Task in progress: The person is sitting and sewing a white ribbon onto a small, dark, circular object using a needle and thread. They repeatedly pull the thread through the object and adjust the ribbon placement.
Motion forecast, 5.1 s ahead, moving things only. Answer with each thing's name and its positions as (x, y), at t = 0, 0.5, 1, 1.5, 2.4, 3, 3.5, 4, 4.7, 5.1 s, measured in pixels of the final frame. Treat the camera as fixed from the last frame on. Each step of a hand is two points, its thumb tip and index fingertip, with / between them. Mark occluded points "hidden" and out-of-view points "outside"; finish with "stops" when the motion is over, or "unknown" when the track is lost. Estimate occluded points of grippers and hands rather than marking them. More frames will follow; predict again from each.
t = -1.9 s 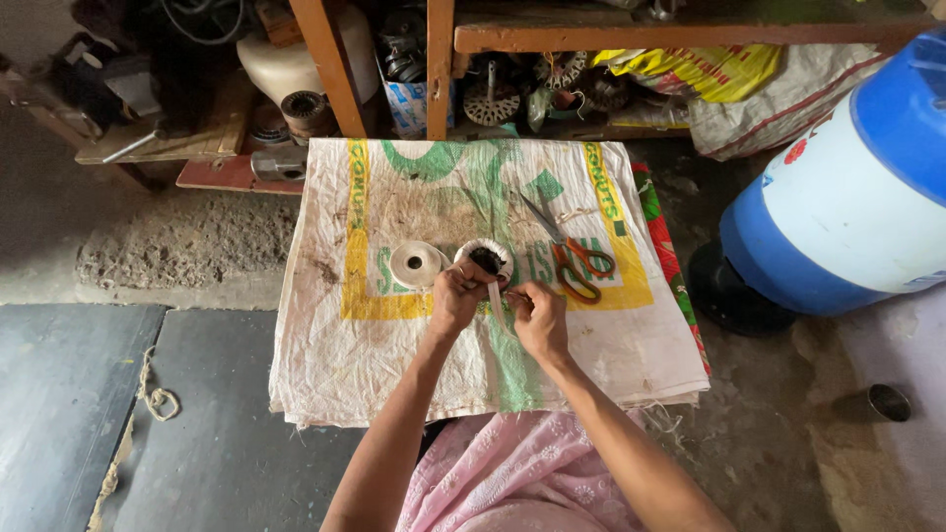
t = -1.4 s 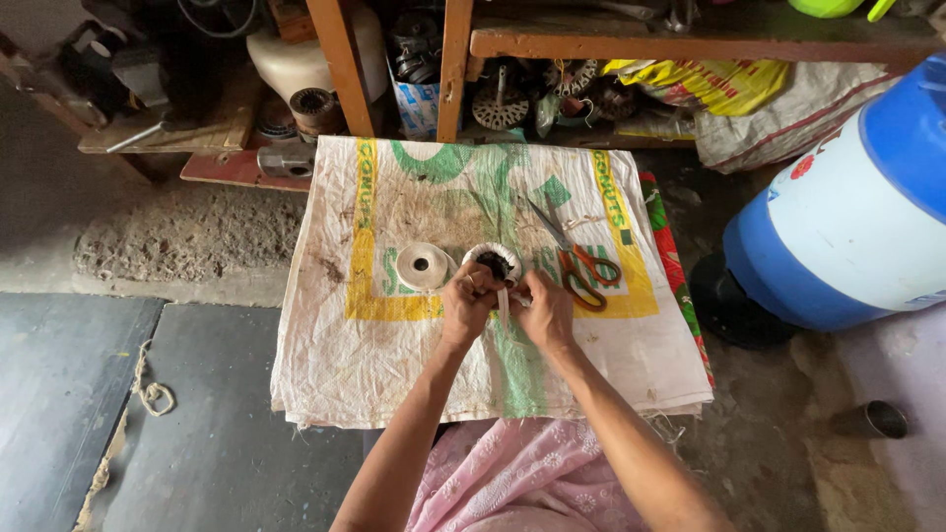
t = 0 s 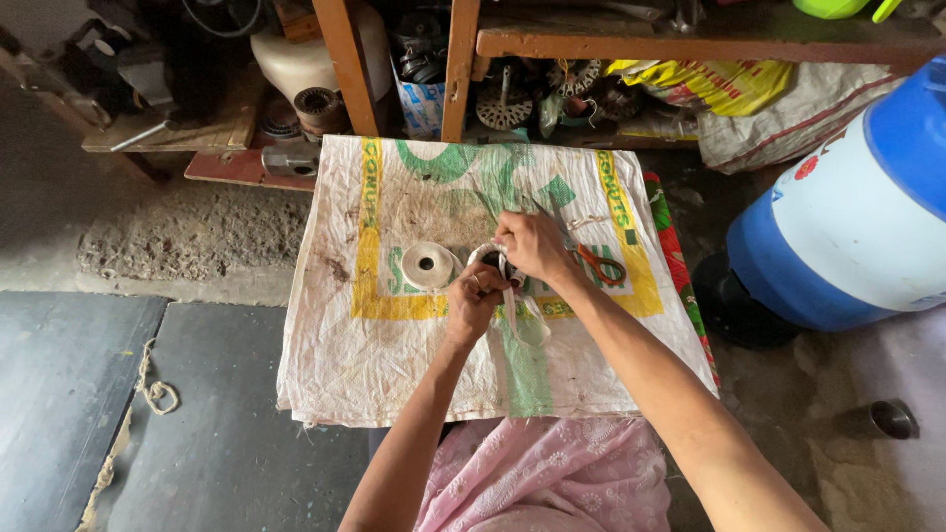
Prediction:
white ribbon strip: (510, 296) (566, 231) (545, 272) (527, 287) (513, 301) (513, 303) (512, 302) (498, 261) (497, 257) (499, 253)
left hand: (501, 292)/(503, 289) (501, 293)/(500, 291) (500, 294)/(501, 288) (508, 294)/(502, 288) (502, 291)/(501, 289) (509, 294)/(504, 289) (504, 294)/(505, 289) (504, 296)/(507, 288) (504, 297)/(513, 285) (508, 274)/(498, 261)
right hand: (500, 231)/(506, 238) (648, 152)/(654, 159) (503, 326)/(518, 313) (537, 298)/(542, 304) (503, 323)/(513, 324) (521, 273)/(507, 267) (524, 274)/(502, 272) (485, 233)/(493, 233) (485, 229)/(492, 228) (491, 228)/(502, 233)

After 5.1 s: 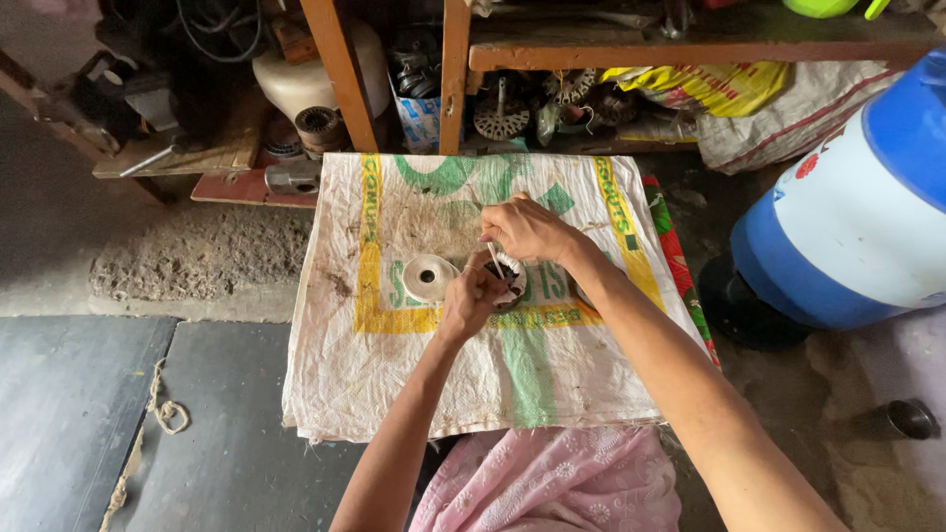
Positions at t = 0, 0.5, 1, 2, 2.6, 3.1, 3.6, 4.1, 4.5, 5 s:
left hand: (505, 279)/(495, 267) (491, 249)/(485, 250) (456, 216)/(453, 213) (507, 270)/(500, 265) (483, 252)/(484, 263) (484, 253)/(489, 258) (489, 241)/(495, 255) (483, 236)/(482, 243) (473, 227)/(477, 235) (529, 304)/(504, 282)
right hand: (486, 234)/(498, 239) (483, 220)/(479, 216) (498, 284)/(511, 276) (499, 249)/(504, 258) (511, 270)/(492, 256) (508, 276)/(487, 254) (498, 280)/(490, 262) (495, 282)/(492, 275) (493, 274)/(498, 275) (487, 253)/(492, 260)

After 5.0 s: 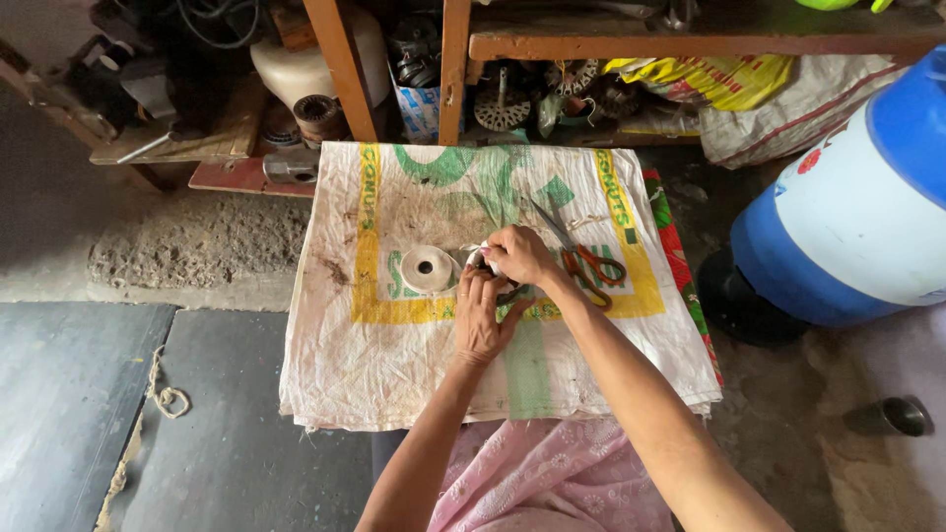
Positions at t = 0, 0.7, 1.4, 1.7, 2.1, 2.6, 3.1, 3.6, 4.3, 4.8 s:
white ribbon strip: (479, 248) (481, 248) (493, 263) (491, 260) (481, 251) (491, 256) stops
left hand: (528, 301)/(503, 279) (518, 297)/(499, 287) (509, 293)/(496, 289) (507, 286)/(489, 273) (500, 268)/(492, 269) (497, 268)/(493, 269) (497, 269)/(496, 264) (497, 271)/(498, 266) (496, 261)/(492, 263) (483, 244)/(481, 244)
right hand: (487, 250)/(492, 256) (489, 246)/(499, 258) (482, 251)/(485, 258) (485, 259)/(489, 265) (487, 255)/(492, 262) (509, 278)/(497, 259) (501, 285)/(498, 265) (498, 284)/(501, 272) (500, 285)/(496, 272) (498, 289)/(494, 279)

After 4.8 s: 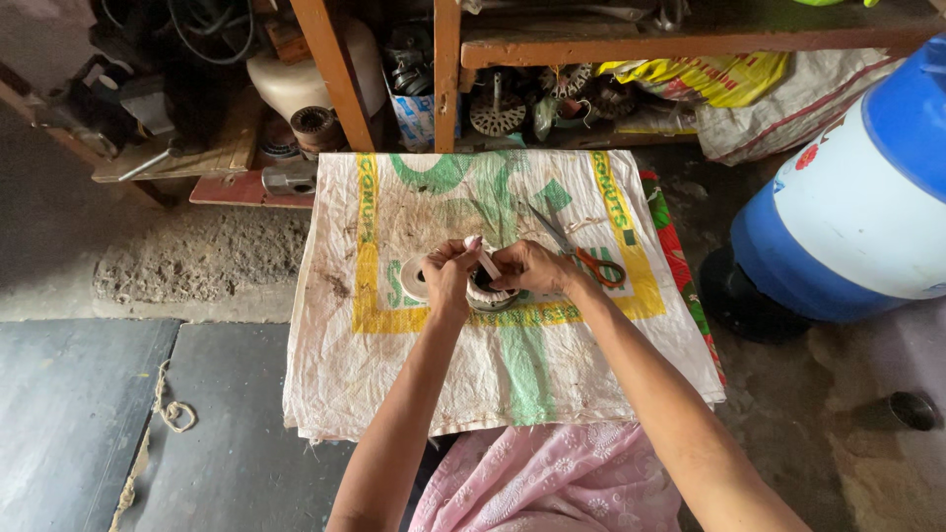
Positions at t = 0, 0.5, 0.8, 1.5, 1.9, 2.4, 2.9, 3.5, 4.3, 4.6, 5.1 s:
white ribbon strip: (483, 256) (478, 247) (503, 238) (482, 245) stops
left hand: (477, 246)/(474, 246) (467, 223)/(466, 223) (498, 247)/(467, 220) (524, 307)/(481, 237) (515, 303)/(478, 277) (504, 302)/(497, 293) (499, 302)/(499, 297) (518, 310)/(495, 296) (510, 297)/(503, 292) (510, 295)/(504, 297) (507, 300)/(489, 277)
right hand: (493, 291)/(489, 281) (488, 286)/(493, 280) (492, 272)/(503, 273) (490, 274)/(502, 273) (485, 274)/(502, 272) stops

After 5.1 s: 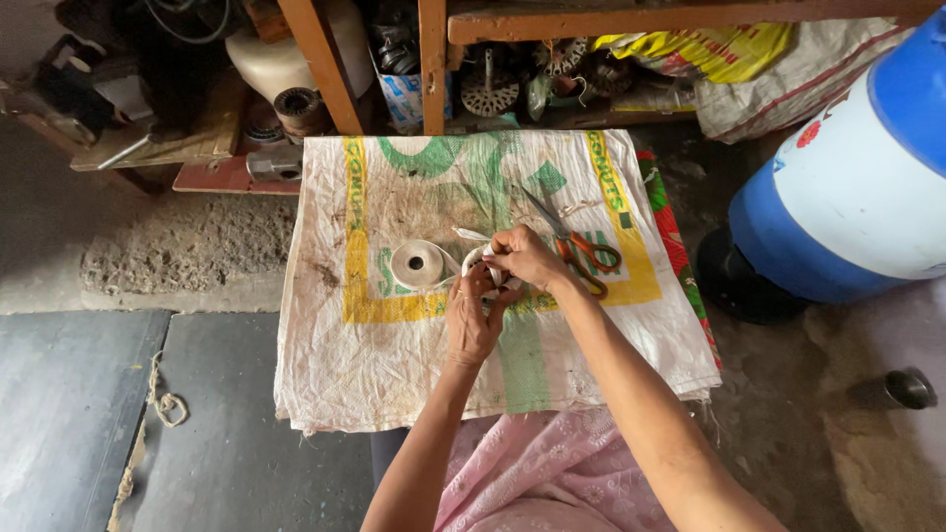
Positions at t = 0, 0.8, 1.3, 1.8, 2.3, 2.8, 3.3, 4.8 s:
white ribbon strip: (480, 241) (493, 249) (565, 299) (507, 297) (513, 296) (519, 274) (517, 270) (498, 316)
left hand: (508, 291)/(489, 267) (505, 278)/(497, 281) (495, 281)/(494, 282) (491, 283)/(493, 280) (488, 285)/(489, 281) (493, 282)/(490, 283) (492, 283)/(489, 284) (486, 287)/(490, 279)
right hand: (479, 259)/(501, 263) (510, 257)/(513, 261) (607, 267)/(612, 293) (523, 298)/(524, 301) (528, 319)/(529, 322) (532, 278)/(541, 275) (536, 257)/(537, 272) (526, 301)/(521, 299)

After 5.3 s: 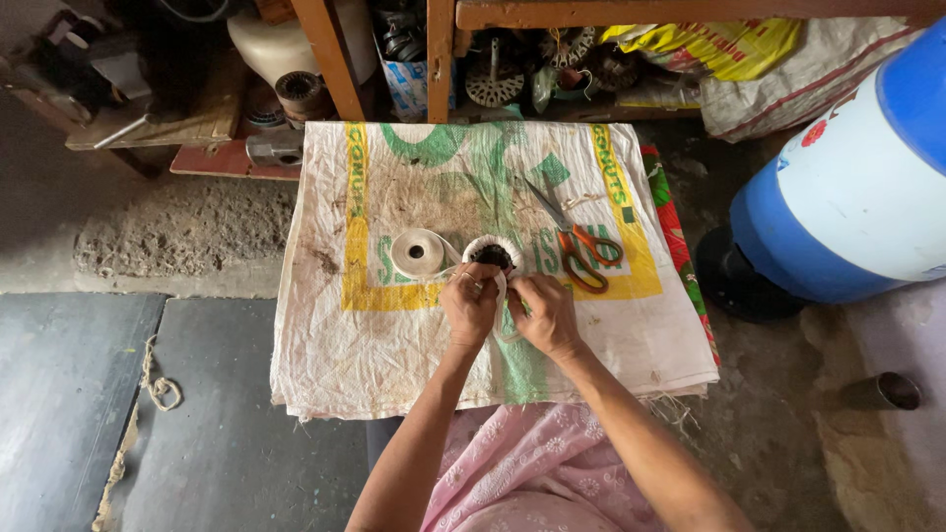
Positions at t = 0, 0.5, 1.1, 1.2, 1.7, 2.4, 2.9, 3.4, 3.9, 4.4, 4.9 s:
white ribbon strip: (500, 307) (499, 295) (499, 309) (500, 309) (519, 325) (505, 296) (507, 296) (506, 294) stops
right hand: (514, 293)/(515, 286) (513, 295)/(513, 287) (511, 298)/(520, 280) (511, 292)/(516, 283) (548, 286)/(539, 280) (554, 297)/(553, 293) (557, 295)/(556, 296) (537, 310)/(538, 317) (521, 313)/(526, 319) (511, 308)/(518, 312) (515, 304)/(515, 306)

